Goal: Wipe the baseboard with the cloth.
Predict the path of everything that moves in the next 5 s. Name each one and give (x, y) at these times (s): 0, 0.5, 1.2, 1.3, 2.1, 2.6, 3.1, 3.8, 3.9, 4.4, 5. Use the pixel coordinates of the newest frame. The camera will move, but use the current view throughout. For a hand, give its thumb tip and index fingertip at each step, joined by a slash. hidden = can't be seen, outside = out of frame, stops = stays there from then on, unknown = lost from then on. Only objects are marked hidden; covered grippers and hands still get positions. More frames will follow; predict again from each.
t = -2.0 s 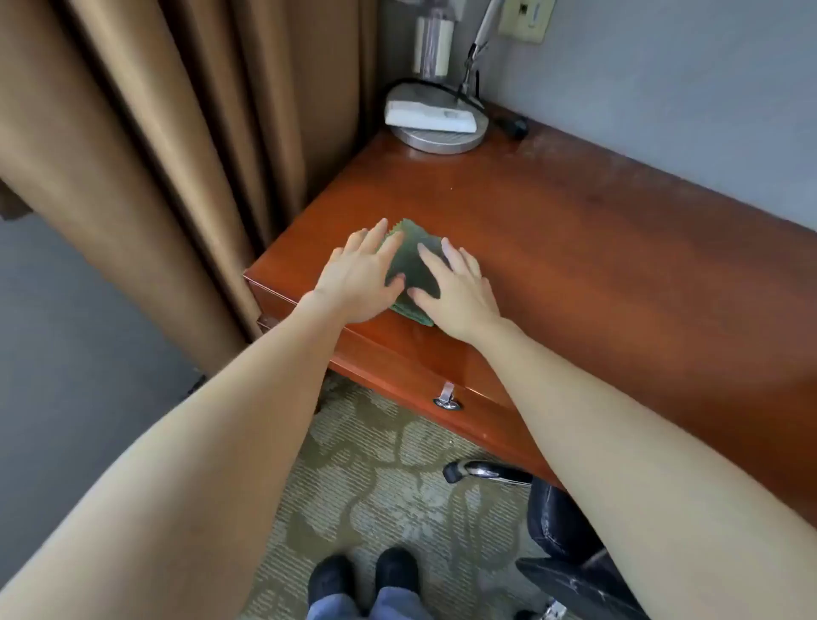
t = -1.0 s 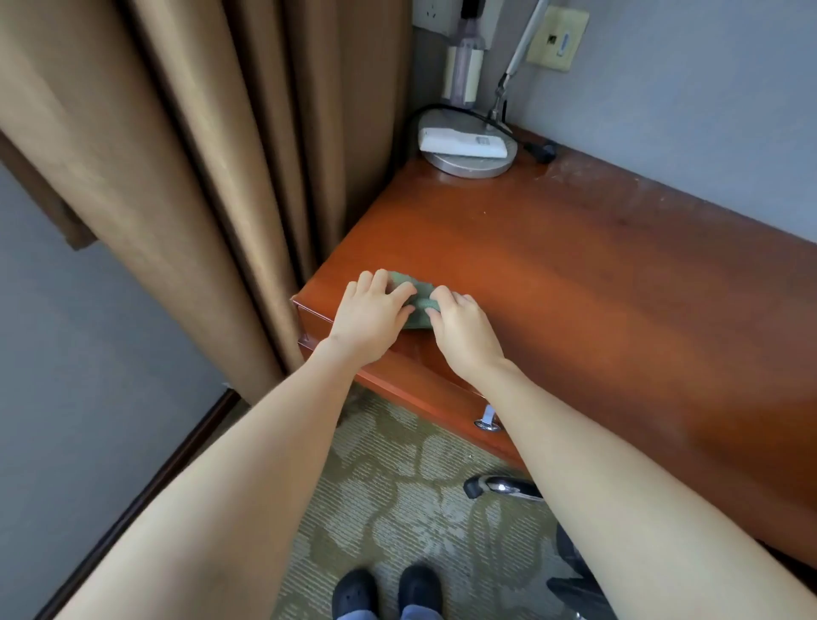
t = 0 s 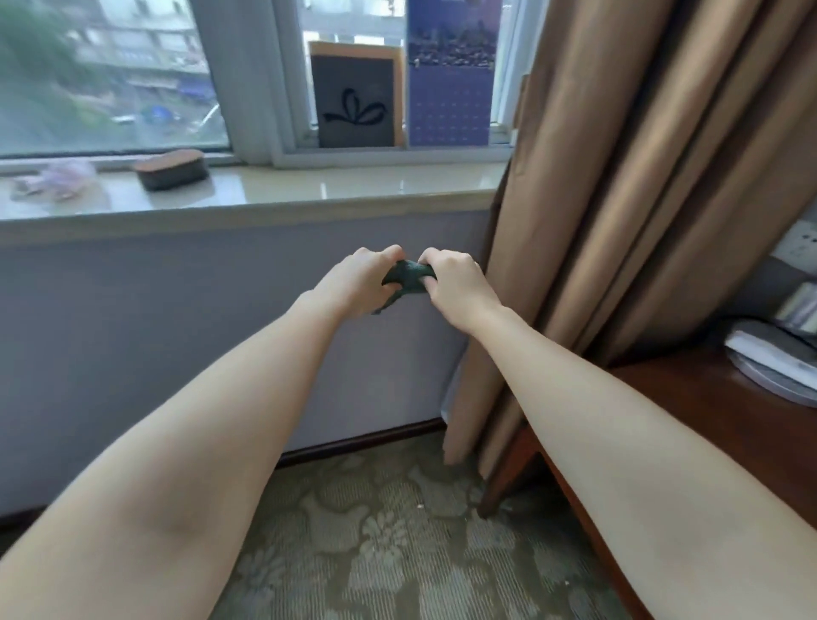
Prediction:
green cloth: (407, 276) (303, 291) (337, 297) (351, 302) (397, 409) (411, 428) (426, 429) (438, 424) (438, 423) (425, 429) (440, 425)
left hand: (393, 281)/(393, 266) (283, 298)/(293, 286) (323, 298)/(326, 293) (337, 305)/(339, 299) (389, 412)/(391, 407) (403, 430)/(406, 424) (412, 443)/(416, 433) (427, 431)/(428, 434) (429, 427)/(429, 434) (416, 437)/(416, 436) (431, 428)/(431, 433)
right hand: (426, 273)/(421, 266) (323, 287)/(317, 284) (357, 292)/(345, 289) (369, 299)/(358, 295) (405, 409)/(401, 405) (418, 428)/(414, 425) (435, 433)/(431, 429) (449, 428)/(444, 426) (449, 429)/(444, 426) (435, 439)/(431, 431) (449, 428)/(445, 422)

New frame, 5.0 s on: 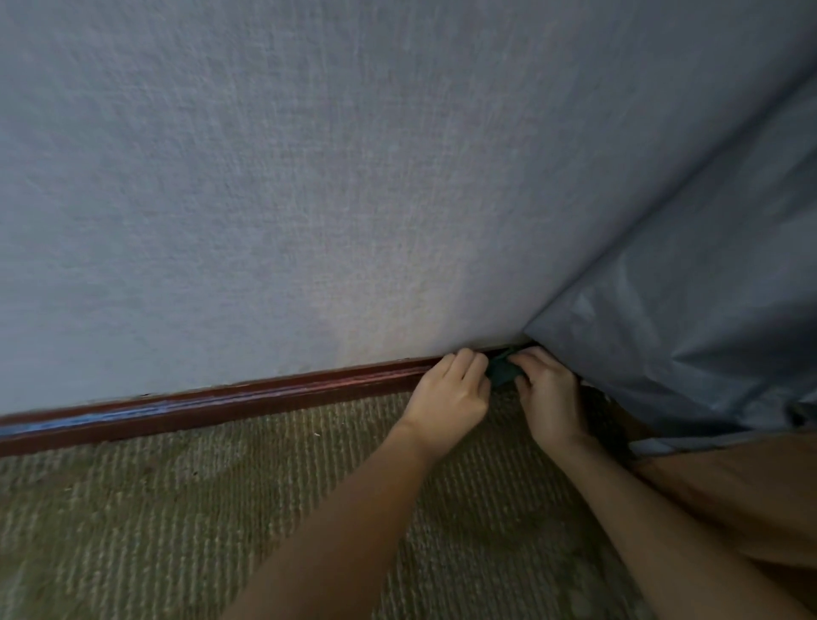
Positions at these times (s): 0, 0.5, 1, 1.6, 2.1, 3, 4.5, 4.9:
green cloth: (502, 368) (473, 373) (512, 366) (457, 377) (471, 373) (422, 383) (428, 380) (503, 369)
left hand: (477, 380)/(471, 390) (442, 388)/(439, 394) (482, 379)/(478, 386) (424, 391)/(424, 392) (445, 386)/(443, 386) (391, 389)/(388, 396) (401, 388)/(395, 392) (473, 380)/(469, 385)
right hand: (528, 381)/(516, 360) (500, 401)/(489, 372) (538, 370)/(525, 354) (487, 401)/(474, 377) (505, 393)/(487, 373) (455, 398)/(443, 388) (460, 400)/(445, 381) (524, 371)/(509, 357)

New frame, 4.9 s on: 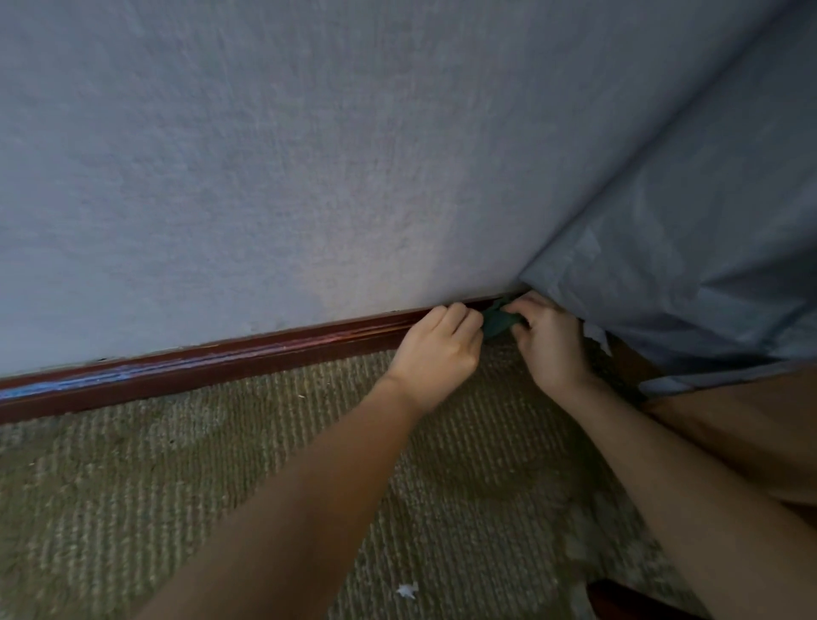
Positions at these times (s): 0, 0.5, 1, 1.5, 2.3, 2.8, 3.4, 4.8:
green cloth: (497, 320) (453, 329) (366, 345) (367, 343) (368, 347) (355, 343) (400, 338) (304, 355)
left hand: (465, 331)/(461, 338) (421, 338)/(415, 348) (332, 354)/(328, 360) (329, 351)/(330, 356) (322, 357)/(342, 338) (327, 356)/(327, 355) (375, 348)/(370, 358) (269, 364)/(278, 360)
right hand: (519, 322)/(503, 308) (488, 341)/(474, 329) (403, 357)/(391, 347) (402, 364)/(388, 337) (403, 366)/(384, 341) (387, 352)/(374, 343) (429, 340)/(419, 330) (349, 367)/(328, 349)

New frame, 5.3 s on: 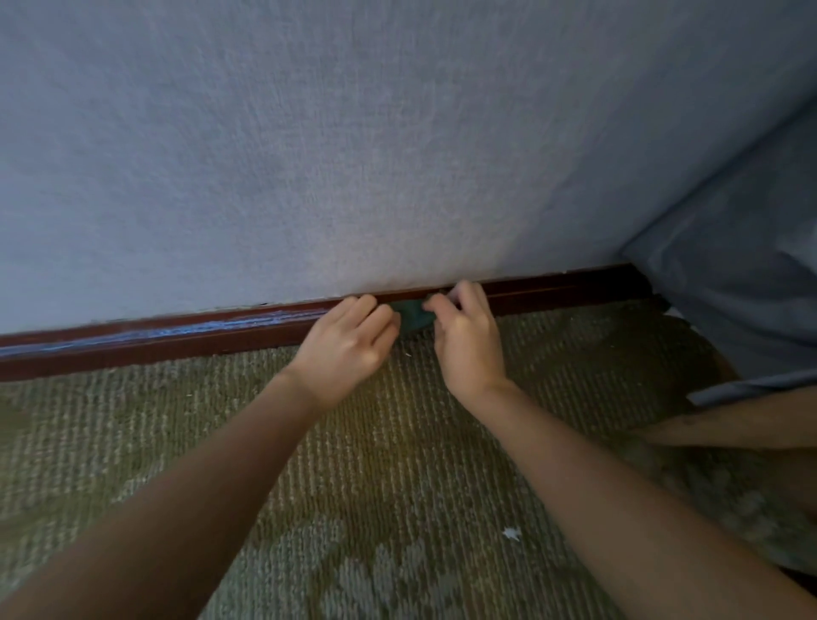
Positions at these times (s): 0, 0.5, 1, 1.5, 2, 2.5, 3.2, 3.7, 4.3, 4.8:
green cloth: (411, 316) (443, 311) (374, 320) (392, 317) (363, 325) (325, 327) (321, 326) (291, 331) (300, 326) (284, 325)
left hand: (387, 319)/(384, 317) (414, 318)/(414, 322) (345, 326)/(345, 323) (363, 325)/(363, 324) (330, 331)/(334, 328) (297, 325)/(300, 322) (283, 342)/(291, 327) (256, 343)/(264, 329) (265, 342)/(270, 331) (248, 336)/(257, 326)
right hand: (450, 335)/(431, 314) (475, 325)/(460, 310) (413, 342)/(396, 321) (428, 332)/(413, 315) (402, 353)/(383, 330) (349, 319)/(349, 314) (355, 323)/(346, 311) (337, 349)/(326, 335) (333, 341)/(318, 326) (315, 339)/(304, 321)

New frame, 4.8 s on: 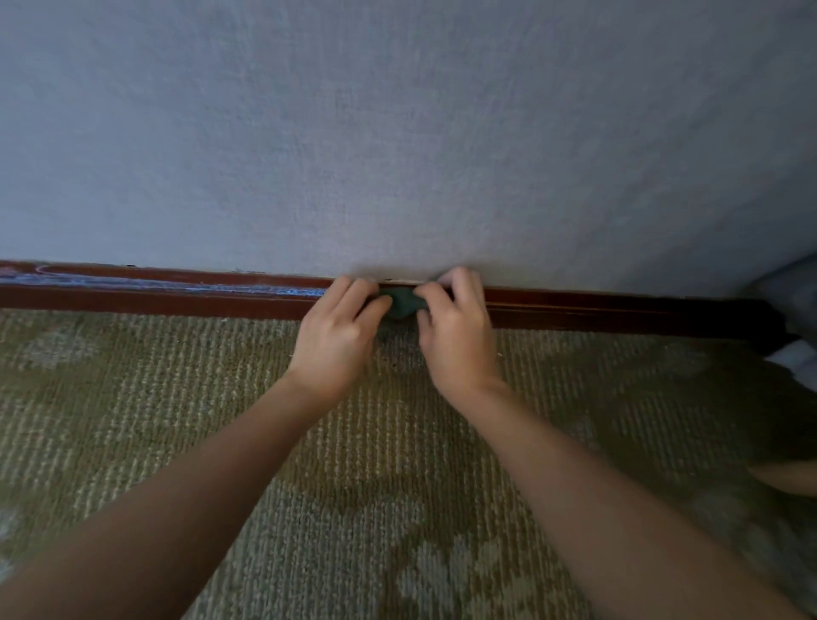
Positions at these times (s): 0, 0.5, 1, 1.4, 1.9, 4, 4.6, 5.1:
green cloth: (402, 303) (429, 309) (436, 309) (394, 309) (414, 308) (386, 308) (403, 309) (353, 340)
left hand: (367, 307)/(377, 300) (401, 303)/(402, 306) (408, 304)/(406, 313) (362, 300)/(365, 303) (378, 304)/(382, 304) (345, 301)/(352, 301) (358, 313)/(364, 311) (312, 331)/(318, 319)
right hand: (428, 321)/(424, 302) (460, 333)/(451, 315) (475, 333)/(462, 307) (427, 315)/(415, 312) (452, 321)/(437, 306) (402, 318)/(402, 302) (420, 317)/(419, 307) (372, 346)/(377, 315)

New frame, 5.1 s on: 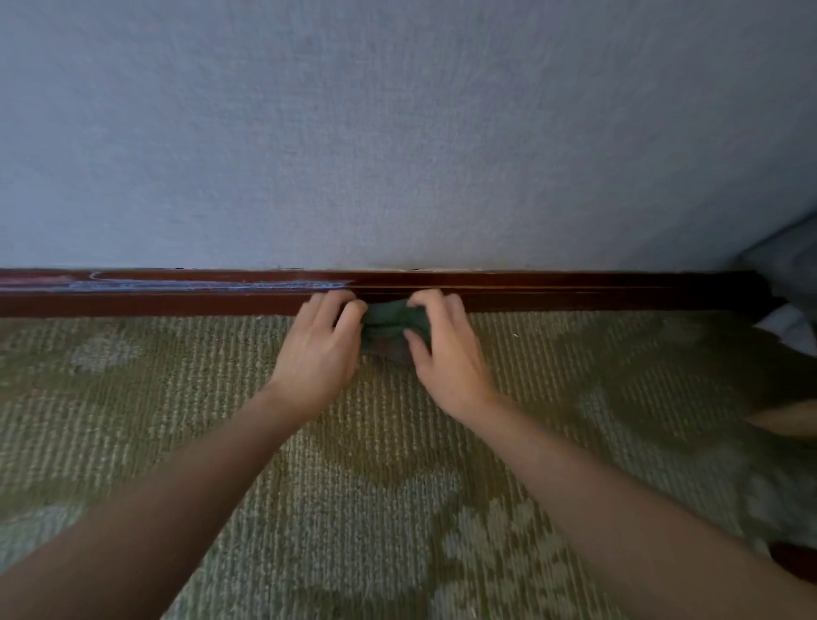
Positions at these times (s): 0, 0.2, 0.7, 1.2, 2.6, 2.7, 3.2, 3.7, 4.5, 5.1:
green cloth: (388, 326) (377, 343) (345, 341) (342, 314) (356, 300) (353, 300) (354, 300) (330, 301) (300, 302) (278, 300)
left hand: (350, 320)/(354, 310) (342, 328)/(333, 310) (327, 316)/(306, 315) (316, 283)/(310, 297) (331, 286)/(313, 295) (333, 285)/(315, 294) (326, 287)/(308, 295) (303, 286)/(286, 296) (261, 289)/(253, 292) (249, 281)/(235, 290)
right hand: (406, 331)/(409, 302) (397, 334)/(405, 325) (386, 329)/(380, 313) (371, 293)/(377, 291) (378, 289)/(384, 289) (381, 288)/(387, 289) (375, 288)/(385, 289) (355, 290)/(369, 287) (329, 293)/(344, 295) (295, 289)/(306, 293)

